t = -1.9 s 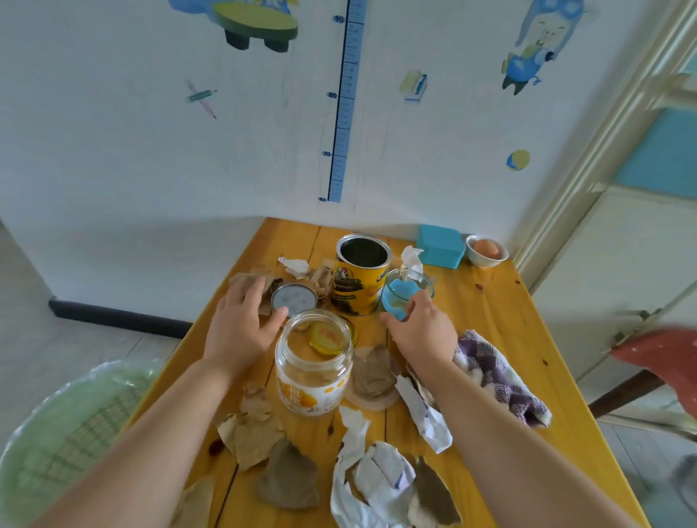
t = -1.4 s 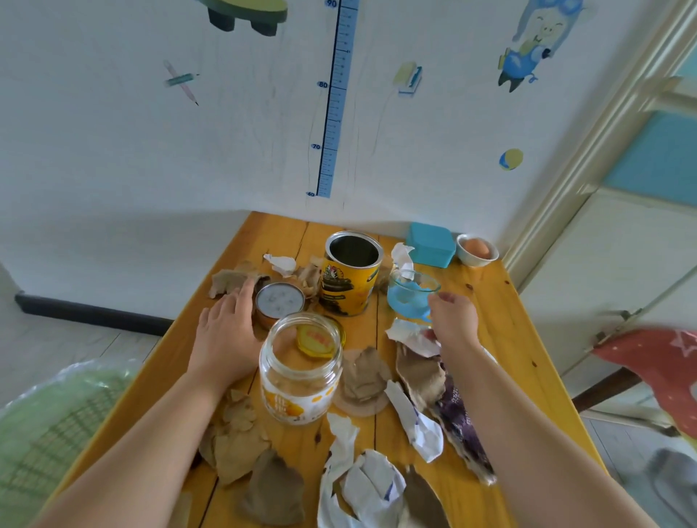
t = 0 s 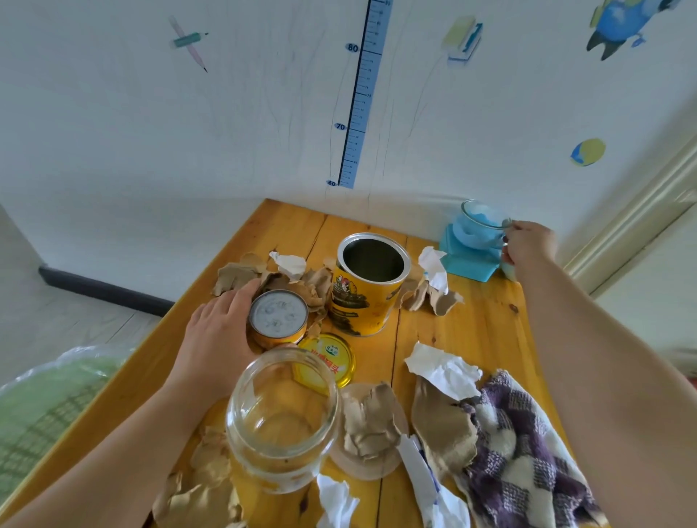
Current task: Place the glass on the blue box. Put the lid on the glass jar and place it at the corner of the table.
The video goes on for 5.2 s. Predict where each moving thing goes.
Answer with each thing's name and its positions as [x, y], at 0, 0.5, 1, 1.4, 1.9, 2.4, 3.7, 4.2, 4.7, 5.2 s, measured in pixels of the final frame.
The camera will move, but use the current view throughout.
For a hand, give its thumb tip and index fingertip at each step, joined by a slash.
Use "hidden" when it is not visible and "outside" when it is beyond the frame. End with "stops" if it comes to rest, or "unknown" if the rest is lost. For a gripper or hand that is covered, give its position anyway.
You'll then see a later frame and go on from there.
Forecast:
translucent plastic lid: [368, 442] [368, 442] [368, 442] [368, 442] [370, 435] [371, 429] [310, 381] [344, 344] [380, 271] [373, 255]
glass jar with orange label: [283, 419] [283, 419] [283, 419] [283, 419] [295, 412] [298, 409] [301, 429] [300, 408] stops
small crumpled brown paper scrap: [371, 420] [371, 420] [371, 420] [368, 423] [364, 428] hidden hidden hidden [382, 359] [382, 359]
left hand: [294, 352]/[257, 275] [294, 348]/[258, 272] [299, 346]/[260, 276] [224, 338]/[259, 305] [334, 513]/[276, 310] [330, 492]/[294, 356] [336, 487]/[309, 390] [335, 491]/[294, 375] [310, 287]/[304, 247] [338, 235]/[348, 236]
right hand: [512, 230]/[499, 223] [522, 235]/[534, 214] [377, 352]/[372, 330] [358, 390]/[353, 364] [336, 445]/[331, 393] [347, 434]/[338, 366] [272, 459]/[264, 347] [307, 398]/[315, 315] [354, 302]/[366, 251] [348, 273]/[359, 231]

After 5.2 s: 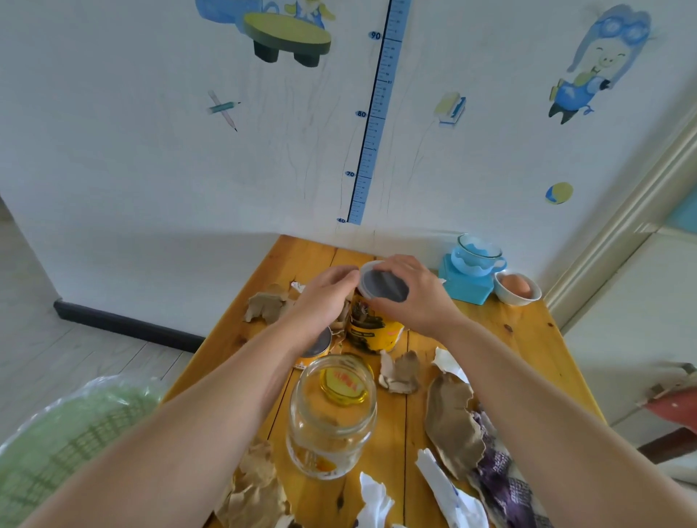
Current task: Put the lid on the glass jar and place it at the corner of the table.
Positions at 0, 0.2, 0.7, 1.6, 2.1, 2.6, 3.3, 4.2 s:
tall yellow canister: [376, 318] [376, 318] [380, 312] [378, 310] [384, 309] [412, 250] [403, 244] [413, 250]
translucent plastic lid: [384, 283] [383, 283] [386, 283] [382, 283] [387, 285] [427, 226] [415, 225] [422, 232]
left hand: [357, 268]/[364, 268] [362, 268]/[368, 266] [380, 276]/[380, 256] [394, 300]/[377, 262] [398, 294]/[371, 277] [297, 283]/[293, 275] [302, 290]/[299, 283] [302, 291]/[299, 286]
right hand: [366, 299]/[373, 264] [362, 300]/[370, 265] [412, 270]/[400, 258] [410, 276]/[399, 264] [357, 331]/[411, 273] [397, 250]/[444, 223] [392, 244]/[432, 228] [404, 271]/[457, 238]

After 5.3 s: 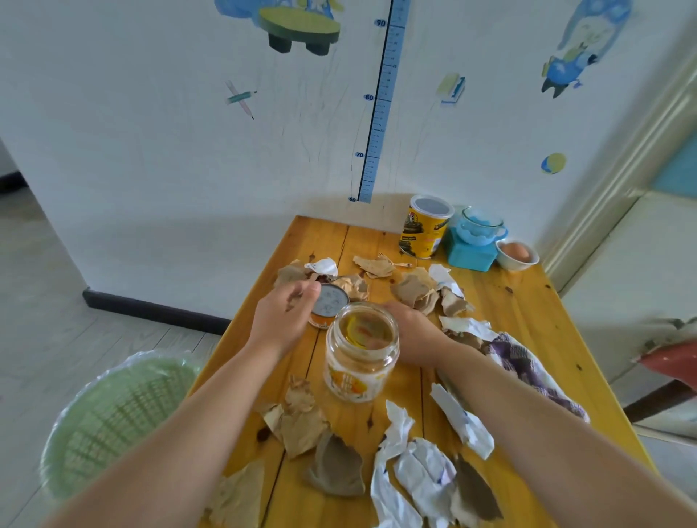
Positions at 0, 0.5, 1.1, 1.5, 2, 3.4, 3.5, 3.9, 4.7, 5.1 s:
glass jar with orange label: [360, 353] [362, 356] [366, 350] [367, 357] [370, 360] [390, 352] [390, 347] [366, 314] [375, 260] [378, 217]
gold metal jar lid: [363, 329] [361, 325] [395, 306] [382, 325] [379, 326] [398, 313] [395, 308] [366, 279] [385, 231] [384, 191]
left hand: [319, 280]/[322, 283] [369, 353]/[350, 278] [397, 385]/[368, 305] [396, 384]/[369, 313] [402, 387]/[379, 319] [433, 382]/[396, 300] [432, 370]/[383, 290] [415, 322]/[359, 276] [312, 261]/[308, 258] [296, 266]/[295, 257]
right hand: [365, 339]/[360, 315] [360, 342]/[358, 312] [390, 331]/[376, 288] [376, 352]/[360, 296] [363, 362]/[353, 301] [371, 308]/[356, 303] [371, 306]/[355, 299] [355, 325]/[369, 243] [355, 280]/[392, 224] [356, 228]/[394, 185]

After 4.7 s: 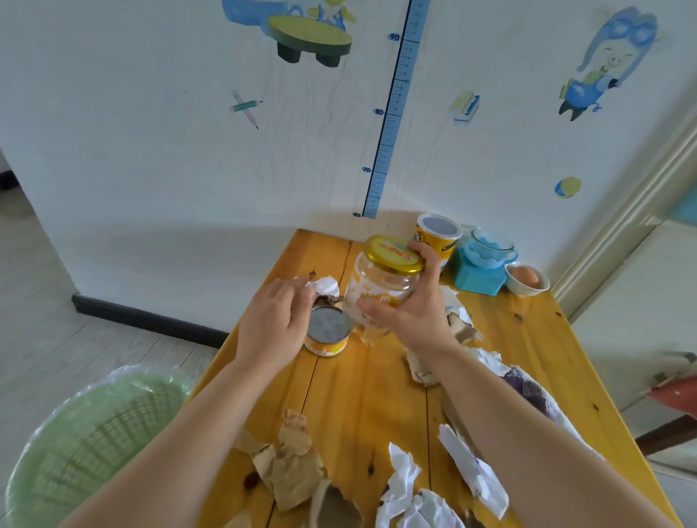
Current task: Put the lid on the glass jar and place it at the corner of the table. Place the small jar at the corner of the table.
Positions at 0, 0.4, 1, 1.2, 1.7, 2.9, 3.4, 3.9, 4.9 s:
glass jar with orange label: [381, 285] [384, 237] [383, 234] [383, 229] stops
gold metal jar lid: [393, 255] [392, 210] [389, 214] [389, 209] stops
small orange tin can: [327, 331] [327, 331] [327, 331] [327, 331] [327, 331] [338, 252] [327, 250] [332, 237] [339, 238]
left hand: [313, 284]/[309, 279] [295, 287]/[295, 275] [312, 296]/[299, 280] [310, 295]/[297, 279] [302, 293]/[298, 282] [303, 299]/[301, 288] [310, 299]/[306, 280] [312, 300]/[306, 279] [310, 305]/[301, 287]
right hand: [359, 306]/[401, 247] [361, 247]/[402, 203] [365, 240]/[399, 209] [374, 236]/[401, 199] [370, 238]/[401, 200] [323, 259]/[339, 239] [322, 254]/[329, 248] [335, 242]/[335, 239] [429, 294]/[423, 272]

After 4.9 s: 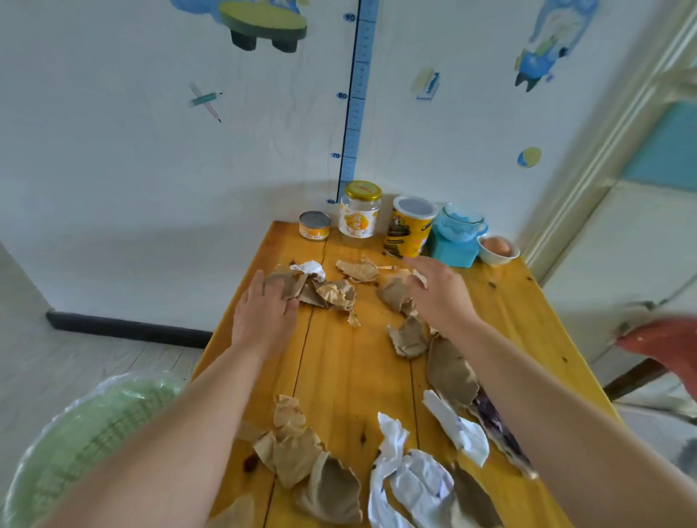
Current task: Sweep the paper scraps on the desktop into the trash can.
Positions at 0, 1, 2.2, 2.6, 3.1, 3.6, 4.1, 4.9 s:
purple and white checked cloth: [501, 430] [458, 408] [454, 349] [396, 278] [378, 318] [463, 315] [409, 319] [441, 349]
long brown paper scrap: [451, 371] [387, 390] [344, 465] stops
small tan paper scrap: [357, 270] [357, 270] [357, 270] [354, 262] [353, 330] [362, 334] stops
bunch of brown and white paper scraps: [400, 291] [400, 291] [378, 317] [358, 300] [377, 350] stops
left hand: [295, 295]/[284, 278] [344, 331]/[333, 317] [356, 334]/[331, 300] [359, 328]/[327, 297] [360, 332]/[324, 297] [365, 336]/[328, 298] [361, 335]/[326, 301] [341, 341]/[312, 308]
right hand: [409, 273]/[402, 252] [449, 376]/[432, 355] [452, 326]/[421, 317] [406, 264]/[378, 245] [391, 301]/[353, 294] [465, 303]/[443, 287] [420, 293]/[391, 278] [441, 310]/[434, 303]

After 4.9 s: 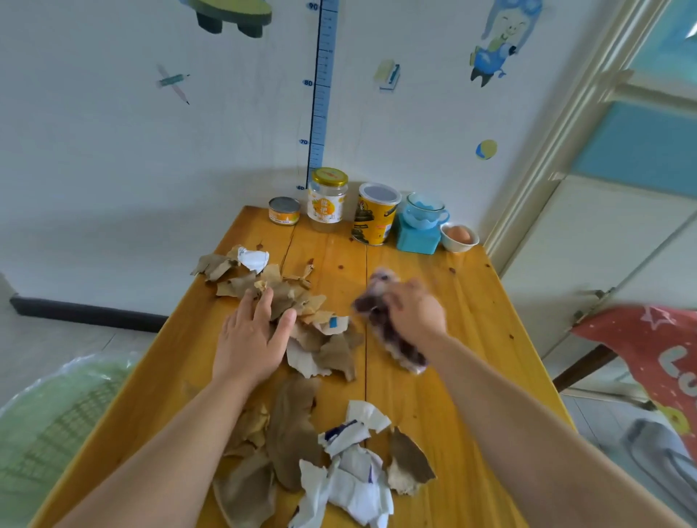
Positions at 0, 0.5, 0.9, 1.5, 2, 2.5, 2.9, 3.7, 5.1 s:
purple and white checked cloth: [389, 321] [412, 272] [363, 294] [464, 338] [452, 338] [448, 394] [519, 411] [428, 473] [257, 463]
long white paper strip: [310, 495] [310, 495] [310, 495] [310, 495] [310, 495] [310, 495] [310, 495] [305, 522] outside
crumpled white paper: [360, 483] [360, 483] [360, 483] [360, 483] [360, 483] [360, 483] [360, 483] [346, 461] [326, 382]
folded white paper scrap: [355, 427] [355, 427] [355, 427] [355, 427] [355, 427] [355, 427] [355, 427] [329, 411] [316, 355]
pointed brown paper scrap: [408, 461] [408, 461] [408, 461] [408, 461] [408, 461] [408, 461] [408, 461] [366, 423] [351, 375]
long brown paper scrap: [293, 428] [293, 428] [293, 428] [293, 428] [293, 428] [293, 428] [293, 428] [290, 424] [276, 358]
left hand: [292, 310]/[270, 283] [299, 315]/[273, 284] [299, 313]/[276, 286] [295, 315]/[281, 290] [303, 314]/[284, 289] [271, 347]/[253, 321] [269, 341]/[254, 317] [253, 332]/[246, 325] [240, 324]/[237, 356]
right hand: [393, 287]/[388, 281] [389, 270]/[390, 256] [346, 298]/[337, 287] [446, 316]/[457, 309] [460, 317]/[450, 298] [447, 378]/[440, 360] [529, 387]/[514, 371] [432, 454]/[427, 401] [265, 445]/[217, 448]

